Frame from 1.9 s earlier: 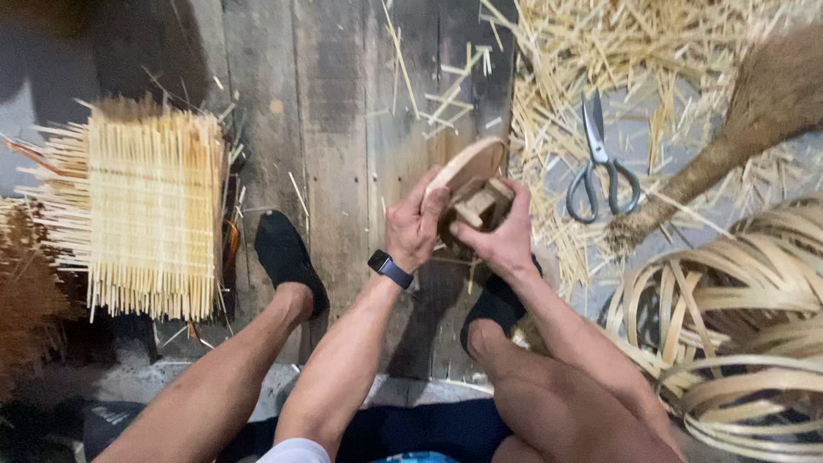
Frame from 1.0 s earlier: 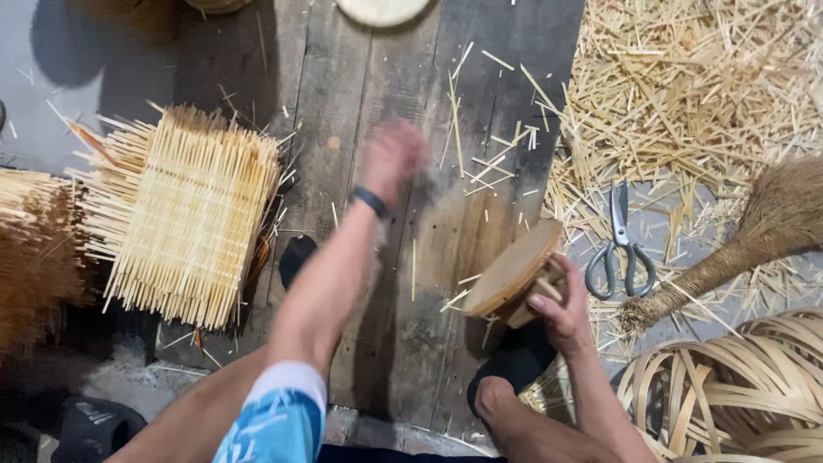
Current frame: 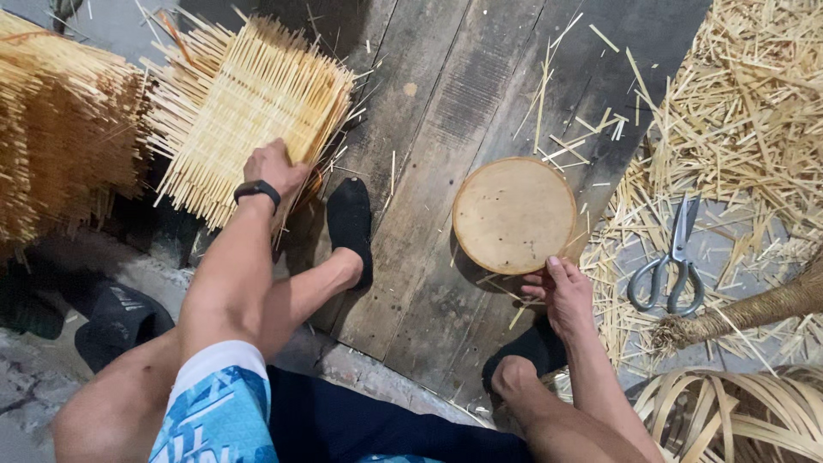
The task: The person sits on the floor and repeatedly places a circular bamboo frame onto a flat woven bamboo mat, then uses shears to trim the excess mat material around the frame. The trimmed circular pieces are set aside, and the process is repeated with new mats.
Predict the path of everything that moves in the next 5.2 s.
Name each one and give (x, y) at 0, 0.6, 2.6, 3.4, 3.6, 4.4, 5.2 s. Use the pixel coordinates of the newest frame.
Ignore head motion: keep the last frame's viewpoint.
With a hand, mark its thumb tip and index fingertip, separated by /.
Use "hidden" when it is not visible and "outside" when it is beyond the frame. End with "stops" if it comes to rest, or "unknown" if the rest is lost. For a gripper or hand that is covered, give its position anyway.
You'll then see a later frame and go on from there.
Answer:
woven bamboo mat: (257, 122) (510, 217) (540, 225) stops
bamboo hoop: hidden hidden hidden (590, 231) (604, 200) (574, 181) (552, 214)
left hand: (299, 162)/(283, 154) (465, 284)/(492, 272) (524, 169)/(502, 117) (513, 114)/(507, 152) (485, 120)/(492, 159) (454, 124)/(454, 166) (464, 141)/(457, 169)
right hand: (554, 259)/(541, 261) (570, 255)/(565, 241) unknown

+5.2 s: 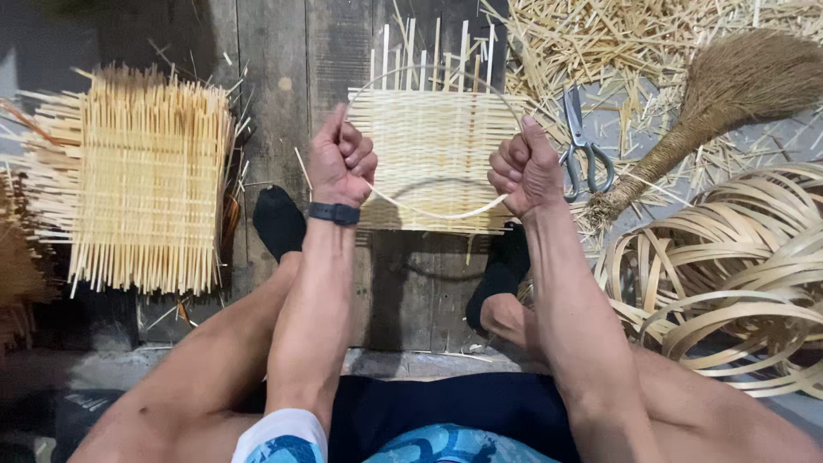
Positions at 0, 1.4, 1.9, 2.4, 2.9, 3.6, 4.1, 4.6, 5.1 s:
woven bamboo mat: (435, 157) (435, 157) (435, 157) (438, 140) (441, 135) (434, 165) (430, 172) (463, 124) (440, 162)
bamboo hoop: (437, 141) (429, 158) (431, 163) (433, 164) (433, 164) (432, 181) (427, 182) (454, 132) (419, 171)
grey metal shears: (579, 145) (579, 145) (579, 145) (579, 145) (579, 145) (579, 145) (579, 145) (579, 145) (565, 159)
left hand: (339, 108)/(344, 135) (370, 159)/(366, 151) (371, 166)/(367, 156) (410, 116)/(402, 104) (429, 102)/(429, 95) (425, 110)/(416, 123) (424, 109)/(409, 123) (444, 152)/(444, 125) (399, 166)/(371, 157)
right hand: (531, 115)/(531, 161) (487, 159)/(490, 150) (488, 165)/(493, 158) (405, 221)/(414, 160) (398, 218)/(407, 166) (449, 112)/(453, 129) (458, 121)/(457, 146) (625, 107)/(641, 119) (556, 190)/(581, 178)

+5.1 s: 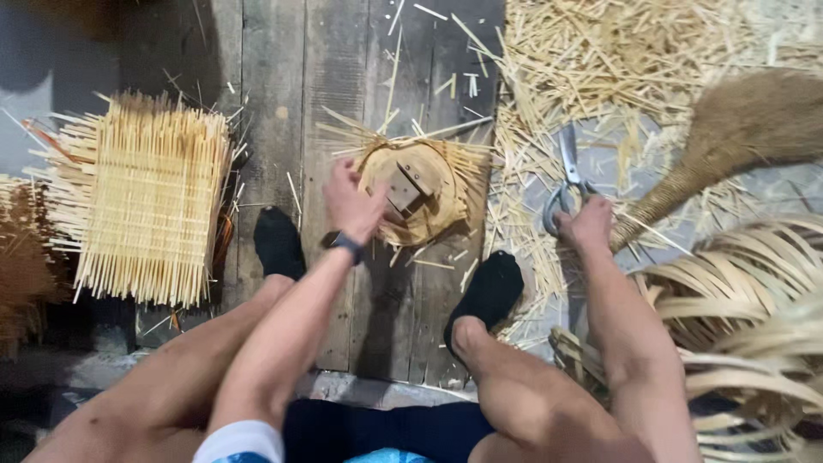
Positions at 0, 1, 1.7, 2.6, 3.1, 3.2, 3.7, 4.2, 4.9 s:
round wooden mold with handle: (409, 189) (418, 188) (424, 193) (429, 199) (431, 205) (438, 214) (424, 195) (425, 201) (427, 202)
woven bamboo mat: (422, 186) (420, 191) (424, 196) (414, 194) (418, 200) (421, 204) (420, 182) (422, 186) (424, 196)
bamboo hoop: (411, 190) (411, 189) (417, 194) (416, 197) (419, 204) (423, 211) (421, 193) (420, 198) (423, 202)
grey metal shears: (571, 183) (512, 209) (492, 188) (492, 182) (490, 182) (478, 178) (478, 174) (502, 196) (502, 192)
left hand: (388, 186)/(363, 175) (435, 201)/(390, 152) (431, 217)/(412, 155) (438, 230)/(419, 169) (421, 233)/(424, 172) (417, 237)/(435, 177) (438, 221)/(394, 173) (423, 231)/(419, 167) (428, 238)/(434, 175)
right hand: (560, 215)/(588, 204) (498, 227)/(524, 222) (509, 197)/(521, 188) (504, 199)/(515, 185) (506, 195)/(516, 185) (511, 198)/(519, 182) (500, 197)/(515, 186) (512, 205)/(525, 205) (515, 193)/(524, 185)

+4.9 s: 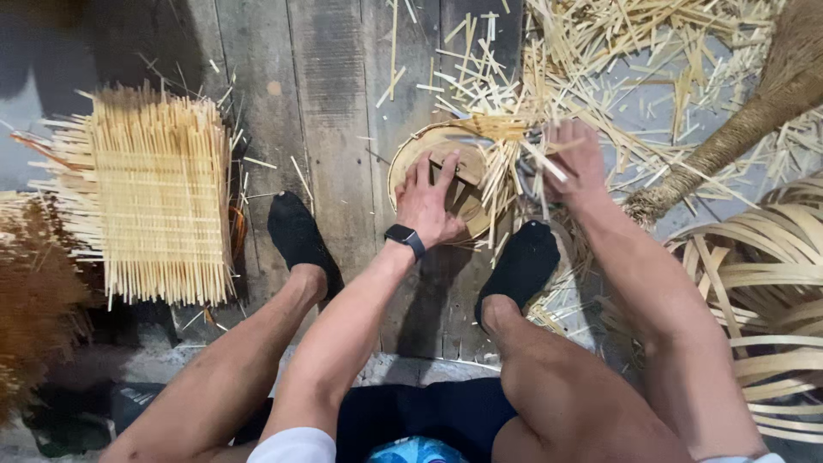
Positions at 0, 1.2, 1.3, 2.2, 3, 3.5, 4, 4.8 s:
round wooden mold with handle: (450, 184) (445, 189) (440, 190) (458, 205) (460, 206) (457, 183) (457, 186) (544, 173)
woven bamboo mat: (446, 180) (439, 187) (436, 191) (457, 205) (460, 206) (457, 183) (447, 184) (421, 219)
bamboo hoop: (446, 181) (439, 187) (436, 191) (457, 205) (460, 206) (457, 183) (447, 184) (421, 219)
grey metal shears: (538, 161) (658, 95) (629, 139) (613, 140) stops
left hand: (455, 224)/(455, 153) (450, 208)/(449, 167) (452, 201)/(430, 162) (464, 155)/(459, 145) (414, 187)/(409, 183) (432, 228)/(438, 224) (405, 200)/(403, 181) (373, 217)/(371, 220)
right hand: (553, 157)/(564, 146) (619, 124)/(622, 140) (606, 151)/(611, 161) (510, 197)/(515, 196) (513, 210)/(519, 208) (499, 217)/(497, 223) (477, 222)/(521, 165) (571, 201)/(548, 181)

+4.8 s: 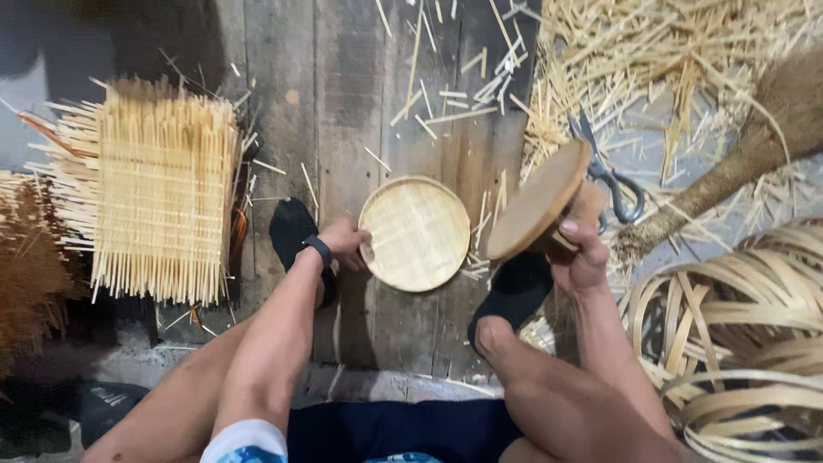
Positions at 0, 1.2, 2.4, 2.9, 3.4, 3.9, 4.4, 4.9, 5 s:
round wooden mold with handle: (543, 199) (447, 184) (444, 189) hidden hidden hidden hidden hidden hidden
woven bamboo mat: (165, 195) (144, 184) (274, 119) (434, 184) (445, 181) (454, 176) stops
left hand: (367, 229)/(364, 231) (235, 198)/(195, 193) (338, 198)/(334, 166) (405, 213)/(372, 182) (433, 241)/(461, 198) (432, 248)/(453, 196) (437, 241)/(456, 187) (443, 232)/(456, 186) (445, 230)/(457, 186)
right hand: (566, 227)/(544, 207) (492, 213)/(480, 218) (539, 190)/(512, 190) (505, 204)/(509, 195) (516, 206)/(520, 194) outside outside outside outside

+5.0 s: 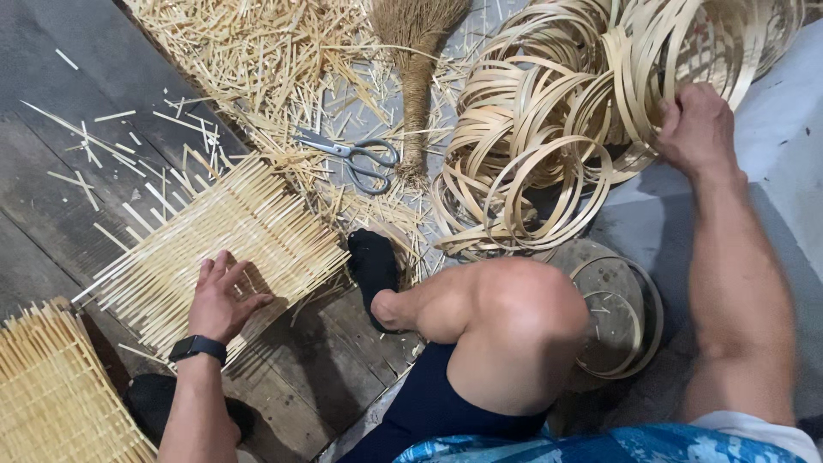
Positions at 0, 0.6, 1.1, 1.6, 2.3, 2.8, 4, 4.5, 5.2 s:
bamboo hoop: hidden hidden (713, 53) (728, 25) (409, 36) (419, 84) stops
bamboo hoop: hidden (686, 52) (696, 46) (632, 12) (394, 36) (352, 141) (177, 286) (188, 269) (236, 264)
left hand: (269, 298)/(246, 262) (265, 293)/(246, 261) (260, 291)/(239, 263) (263, 264)/(230, 236) (342, 230)/(319, 212) (277, 279)/(250, 256) (49, 333)/(85, 347) (87, 318)/(97, 314) (186, 308)/(181, 307)
right hand: (673, 107)/(675, 113) (673, 90)/(662, 94) (682, 81)/(669, 86) (638, 75)/(630, 76) (424, 77)/(419, 85) (377, 207)/(369, 189) (178, 185)/(219, 214) (231, 209)/(229, 195) (276, 221)/(276, 209)

